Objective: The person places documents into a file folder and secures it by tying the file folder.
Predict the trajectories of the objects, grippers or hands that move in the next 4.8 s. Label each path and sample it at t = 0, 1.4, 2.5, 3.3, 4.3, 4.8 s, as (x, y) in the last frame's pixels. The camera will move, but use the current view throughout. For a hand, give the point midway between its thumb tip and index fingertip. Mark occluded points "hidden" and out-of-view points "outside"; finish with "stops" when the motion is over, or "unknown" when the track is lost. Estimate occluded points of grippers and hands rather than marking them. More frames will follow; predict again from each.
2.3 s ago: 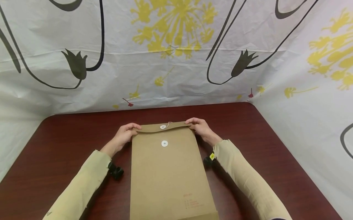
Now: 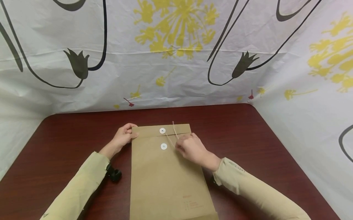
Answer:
brown string-tie file folder: (168, 170) (167, 171) (169, 167) (170, 162) stops
left hand: (141, 131) (141, 132) (122, 152) (126, 186) (131, 186) (135, 188)
right hand: (181, 148) (215, 216) (222, 162) (206, 126) (200, 127) (170, 150)

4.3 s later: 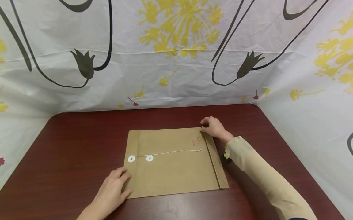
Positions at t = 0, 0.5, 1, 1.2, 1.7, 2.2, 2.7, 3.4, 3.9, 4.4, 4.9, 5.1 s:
right hand: (203, 127) (173, 149) (163, 153) (159, 153) (161, 157) (159, 159) (161, 163) (158, 165) (158, 171) (142, 171) (134, 166) (133, 163)

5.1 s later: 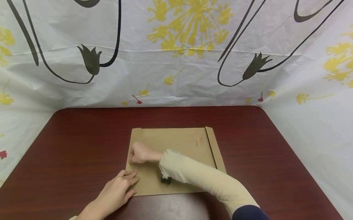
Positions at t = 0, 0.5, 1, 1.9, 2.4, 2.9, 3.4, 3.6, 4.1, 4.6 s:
left hand: (141, 185) (141, 185) (141, 185) (137, 156) (138, 147) (149, 145) (150, 149) (154, 152) (155, 150) (150, 152)
right hand: (136, 161) (132, 155) (131, 146) (148, 137) stops

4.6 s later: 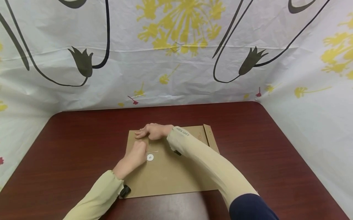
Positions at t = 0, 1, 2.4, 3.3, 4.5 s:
left hand: (146, 153) (157, 153) (132, 153) (153, 154) unknown

